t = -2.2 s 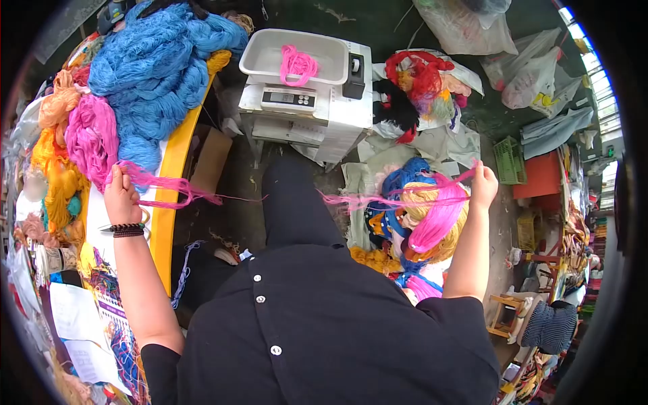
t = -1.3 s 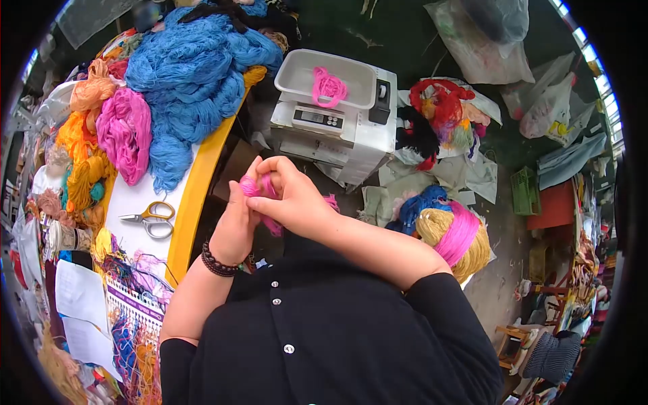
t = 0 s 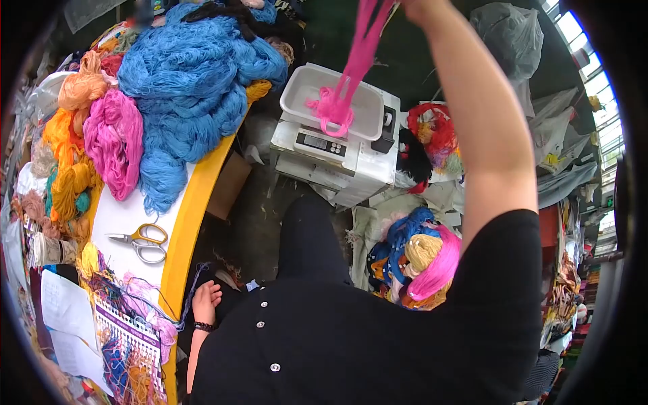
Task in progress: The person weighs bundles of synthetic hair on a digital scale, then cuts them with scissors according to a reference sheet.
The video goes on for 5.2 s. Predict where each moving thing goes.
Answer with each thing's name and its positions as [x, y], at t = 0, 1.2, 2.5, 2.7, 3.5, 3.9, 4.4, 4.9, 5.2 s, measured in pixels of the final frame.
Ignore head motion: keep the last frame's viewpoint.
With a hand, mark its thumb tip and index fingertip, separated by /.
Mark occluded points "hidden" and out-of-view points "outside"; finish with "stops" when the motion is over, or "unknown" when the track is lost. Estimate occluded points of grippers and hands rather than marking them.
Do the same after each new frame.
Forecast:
pink synthetic hair bundle: [328, 109] [328, 109] [237, 251] [239, 253] [390, 197] [465, 178] [410, 122] [367, 63] [323, 106]
thin pink hair strand: hidden hidden hidden hidden [147, 268] [134, 280] [261, 270] [226, 276] [219, 267]
left hand: [203, 284]/[212, 282] [205, 285]/[212, 282] [212, 280]/[224, 270] [208, 283]/[218, 273] [60, 290]/[61, 295] [75, 249]/[79, 252] [236, 274]/[243, 287] [198, 277]/[204, 285] [203, 275]/[214, 281]
right hand: outside [343, 200]/[352, 179] [221, 283]/[217, 288] [224, 285]/[217, 288] [479, 177]/[480, 180] [504, 162]/[494, 169] unknown

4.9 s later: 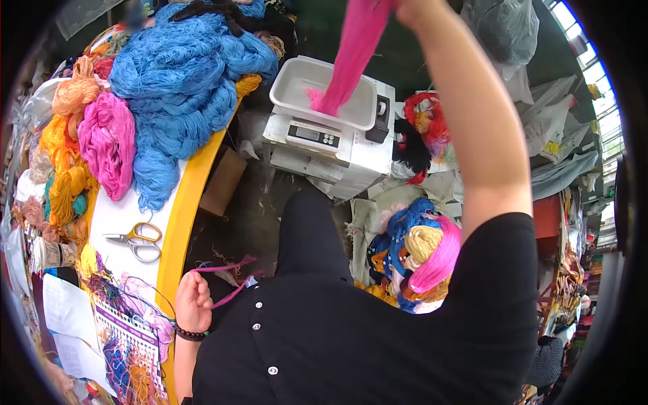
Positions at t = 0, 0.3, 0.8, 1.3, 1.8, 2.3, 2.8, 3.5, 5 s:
pink synthetic hair bundle: [354, 51] [315, 97] [321, 104] [321, 104] [321, 104] [312, 104] [232, 228] [225, 246] [233, 270]
thin pink hair strand: [218, 271] [211, 263] [229, 254] [223, 254] [218, 254] [201, 254] [191, 276] [175, 281] [147, 292]
small white label sticker: hidden hidden hidden hidden hidden hidden [177, 227] [182, 236] [171, 259]
left hand: [190, 274]/[197, 281] [195, 272]/[206, 277] [198, 267]/[205, 272] [199, 265]/[207, 271] [196, 266]/[206, 268] [189, 264]/[192, 253] [195, 281]/[209, 268] [189, 280]/[193, 270] [183, 272]/[206, 266]
right hand: outside [326, 109]/[326, 103] [376, 142]/[375, 139] [360, 143]/[360, 143] [372, 139]/[375, 134] [304, 120]/[306, 90] [197, 268]/[189, 224] [203, 278]/[193, 234] [232, 306]/[181, 256]

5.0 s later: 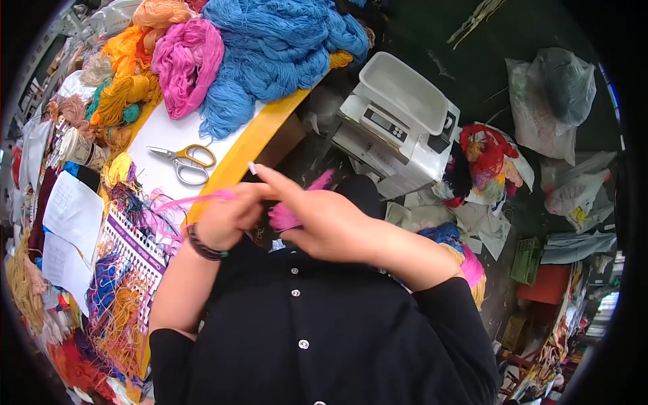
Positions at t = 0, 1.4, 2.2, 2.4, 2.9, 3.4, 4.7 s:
pink synthetic hair bundle: [287, 214] [277, 217] [302, 225] [286, 219] [293, 218] [370, 235] [461, 380]
thin pink hair strand: [197, 199] [232, 214] [241, 231] [257, 204] [259, 211] [269, 210] [265, 186]
small white label sticker: [252, 168] [295, 214] [304, 204] [305, 203] [311, 215] [354, 232] hidden
left hand: [251, 190]/[275, 193] [284, 215]/[284, 212] [291, 213]/[293, 206] [293, 212]/[295, 220] [299, 220]/[302, 211] [298, 216]/[302, 212] [222, 78]/[231, 68]
right hand: [294, 238]/[266, 167] [305, 226]/[302, 196] [309, 212]/[306, 208] [311, 212]/[310, 207] [317, 218]/[315, 218] [443, 236]/[433, 233] outside

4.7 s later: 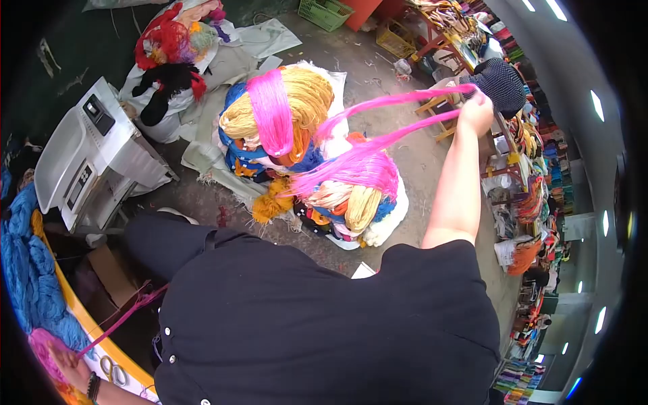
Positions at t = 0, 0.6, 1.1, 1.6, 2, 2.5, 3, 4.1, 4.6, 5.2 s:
pink synthetic hair bundle: [390, 137] [353, 179] hidden hidden hidden hidden hidden hidden hidden hidden
thin pink hair strand: [122, 319] [104, 333] [120, 386] [145, 403] outside outside outside outside stops
large pink synthetic hair skein: hidden hidden hidden hidden hidden hidden [56, 361] hidden [113, 384] [101, 371]
left hand: [53, 349]/[47, 338] [69, 354]/[65, 323] [110, 395]/[95, 374] outside unknown
right hand: [479, 93]/[478, 94] [276, 178]/[284, 161] [113, 380]/[123, 386] outside [113, 398]/[119, 395] [108, 370]/[110, 365] [69, 353]/[66, 351] unknown

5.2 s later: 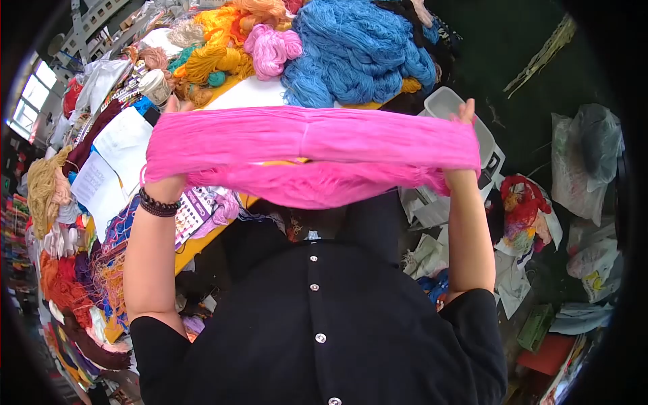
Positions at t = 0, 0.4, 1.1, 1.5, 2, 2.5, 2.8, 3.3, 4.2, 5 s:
large pink synthetic hair skein: [309, 152] [357, 166] [341, 179] [260, 191] [252, 186] [479, 104] [394, 181] [346, 209] [337, 206] [333, 200]
scissors with yellow and gray handles: [254, 126] [254, 126] [254, 126] [253, 130] [277, 116] [446, 248] [459, 263] [432, 253] [419, 253] [419, 229]
left hand: [186, 127]/[176, 102] [198, 122]/[191, 102] [331, 201]/[360, 204] [287, 224]/[313, 200] [278, 215]/[301, 197] [533, 152]/[529, 86] [333, 100]/[348, 69] [246, 169]/[264, 150] [235, 160]/[249, 147] [239, 162]/[251, 146]
right hand: [441, 117]/[463, 101] [439, 147]/[457, 122] [302, 180]/[285, 140] [277, 141]/[280, 136] [287, 134]/[287, 131] [434, 241]/[435, 244] [441, 266]/[445, 267] [426, 254]/[420, 267] [417, 254]/[410, 270] [411, 233]/[408, 243]

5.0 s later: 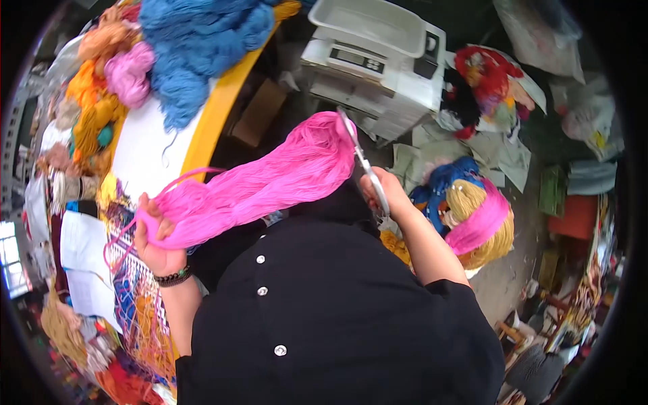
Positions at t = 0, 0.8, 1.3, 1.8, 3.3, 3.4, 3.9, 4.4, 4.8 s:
large pink synthetic hair skein: [253, 187] [244, 192] [240, 192] [236, 199] [203, 207] [206, 209] [212, 173] [213, 149] [238, 166]
scissors with yellow and gray handles: [367, 167] [312, 209] [295, 210] [283, 197] [237, 167] [246, 164] [296, 158] [276, 184] [250, 187]
left hand: [139, 222]/[144, 195] [137, 215]/[144, 188] [134, 218]/[139, 192] [137, 225]/[140, 189] [133, 259]/[127, 204] [120, 248]/[127, 195] [173, 155]/[209, 150] [184, 138]/[197, 141] [212, 203]/[219, 205]
right hand: [359, 177]/[363, 187] [325, 230]/[342, 220] [311, 231]/[325, 219] [299, 218]/[312, 218] [256, 182]/[255, 191] [264, 187]/[264, 188] [294, 193]/[305, 187] [285, 202]/[276, 212] [258, 196]/[268, 215]

